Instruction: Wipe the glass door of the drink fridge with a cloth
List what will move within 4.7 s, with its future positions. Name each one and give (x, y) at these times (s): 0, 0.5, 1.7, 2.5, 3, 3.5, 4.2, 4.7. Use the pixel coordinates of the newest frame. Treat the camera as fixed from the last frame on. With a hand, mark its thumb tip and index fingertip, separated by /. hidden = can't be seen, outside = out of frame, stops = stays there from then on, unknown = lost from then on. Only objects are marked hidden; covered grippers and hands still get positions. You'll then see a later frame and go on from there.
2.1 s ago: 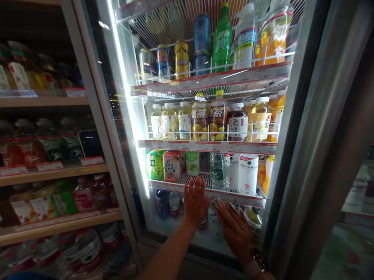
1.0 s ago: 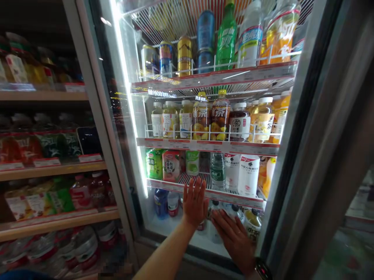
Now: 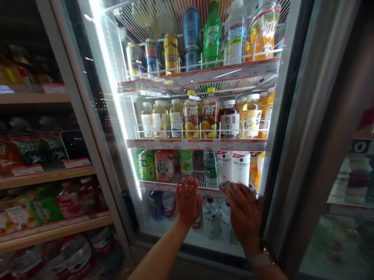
brown and white patterned cloth: (237, 193) (219, 202) (217, 212) (212, 203) (242, 184) (214, 217) (219, 200) (227, 184)
left hand: (199, 196)/(196, 182) (200, 195)/(196, 182) (201, 197)/(196, 183) (201, 205)/(196, 190) (200, 206)/(197, 191) (200, 205)/(197, 191) (200, 204)/(197, 191) (187, 201)/(187, 187)
right hand: (237, 204)/(224, 192) (220, 209)/(209, 200) (217, 219)/(205, 210) (211, 213)/(203, 205) (238, 194)/(235, 181) (218, 225)/(205, 220) (221, 209)/(209, 200) (223, 196)/(217, 183)

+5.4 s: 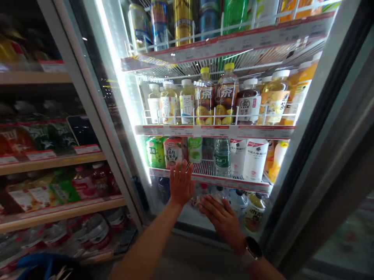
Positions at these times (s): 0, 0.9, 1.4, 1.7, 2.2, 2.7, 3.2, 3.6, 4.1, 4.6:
brown and white patterned cloth: (209, 204) (207, 187) (211, 192) (208, 193) (211, 195) (210, 195) (216, 187) (214, 185) (220, 185) (219, 184)
right hand: (211, 213)/(199, 207) (211, 195)/(198, 188) (211, 203)/(198, 200) (213, 203)/(199, 200) (212, 203)/(200, 196) (217, 203)/(205, 193) (222, 195)/(211, 187) (217, 194)/(206, 185) (222, 192)/(213, 183) (216, 192)/(207, 183)

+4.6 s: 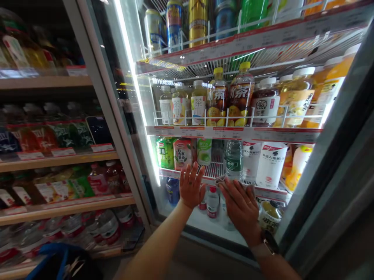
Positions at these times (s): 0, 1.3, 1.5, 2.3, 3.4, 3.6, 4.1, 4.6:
brown and white patterned cloth: (232, 189) (236, 188) (247, 181) (223, 205) (229, 201) (237, 195) (285, 185) (248, 194)
left hand: (204, 184)/(203, 169) (203, 184)/(202, 169) (203, 183)/(202, 169) (203, 183)/(202, 169) (203, 184)/(203, 169) (203, 183)/(202, 170) (216, 183)/(213, 168) (223, 184)/(221, 167)
right hand: (228, 196)/(219, 187) (235, 196)/(223, 186) (245, 188)/(238, 178) (221, 214)/(210, 207) (225, 207)/(212, 200) (235, 204)/(222, 195) (268, 192)/(269, 178) (244, 200)/(232, 189)

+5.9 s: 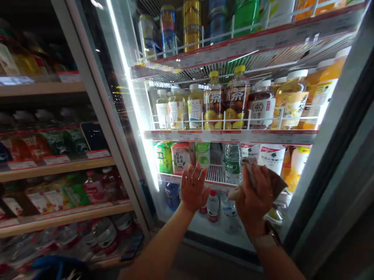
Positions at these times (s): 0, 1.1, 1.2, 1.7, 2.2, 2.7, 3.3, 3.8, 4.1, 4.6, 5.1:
brown and white patterned cloth: (262, 179) (262, 189) (242, 191) (261, 194) (236, 194) (238, 202) (254, 194) (231, 202) (286, 184) (231, 215) (261, 188)
left hand: (208, 186)/(205, 170) (206, 185)/(205, 170) (206, 185)/(205, 170) (206, 185)/(205, 170) (207, 187)/(205, 171) (206, 186)/(205, 171) (207, 186)/(205, 171) (206, 187)/(204, 172) (207, 196)/(204, 182) stops
right hand: (247, 184)/(245, 167) (242, 190)/(242, 179) (232, 200)/(223, 189) (257, 201)/(250, 192) (226, 201)/(218, 187) (234, 208)/(220, 199) (241, 198)/(233, 185) (226, 208)/(212, 200) (270, 191)/(270, 174) (225, 222)/(211, 212) (250, 195)/(241, 182)

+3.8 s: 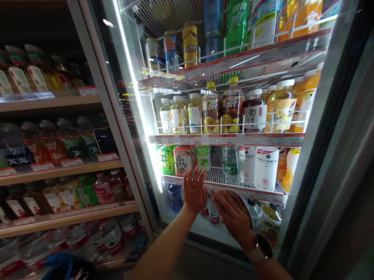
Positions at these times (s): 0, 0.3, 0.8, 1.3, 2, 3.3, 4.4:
brown and white patterned cloth: (228, 201) (275, 182) (229, 213) (254, 186) (230, 208) (229, 216) (227, 213)
left hand: (205, 187)/(203, 173) (206, 195)/(203, 182) stops
right hand: (223, 207)/(210, 198) (262, 189)/(260, 173) (224, 220)/(210, 211) (245, 193)/(235, 180) (227, 216)/(213, 206) (226, 223)/(212, 215) (223, 221)/(210, 214)

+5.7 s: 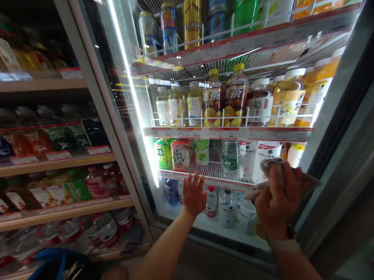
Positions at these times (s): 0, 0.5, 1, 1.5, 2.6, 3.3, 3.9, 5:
brown and white patterned cloth: (282, 179) (233, 198) (228, 207) (270, 176) (236, 178) (265, 159) (236, 185) (240, 180)
left hand: (204, 191)/(202, 177) (205, 191)/(202, 178) (205, 191)/(202, 178) (204, 191)/(202, 178) (204, 191)/(202, 178) (207, 173)/(201, 156) stops
right hand: (268, 185)/(271, 168) (227, 204)/(214, 194) (223, 213)/(210, 205) (258, 183)/(257, 168) (235, 186)/(218, 178) (256, 169)/(258, 156) (232, 196)/(216, 187) (240, 188)/(223, 179)

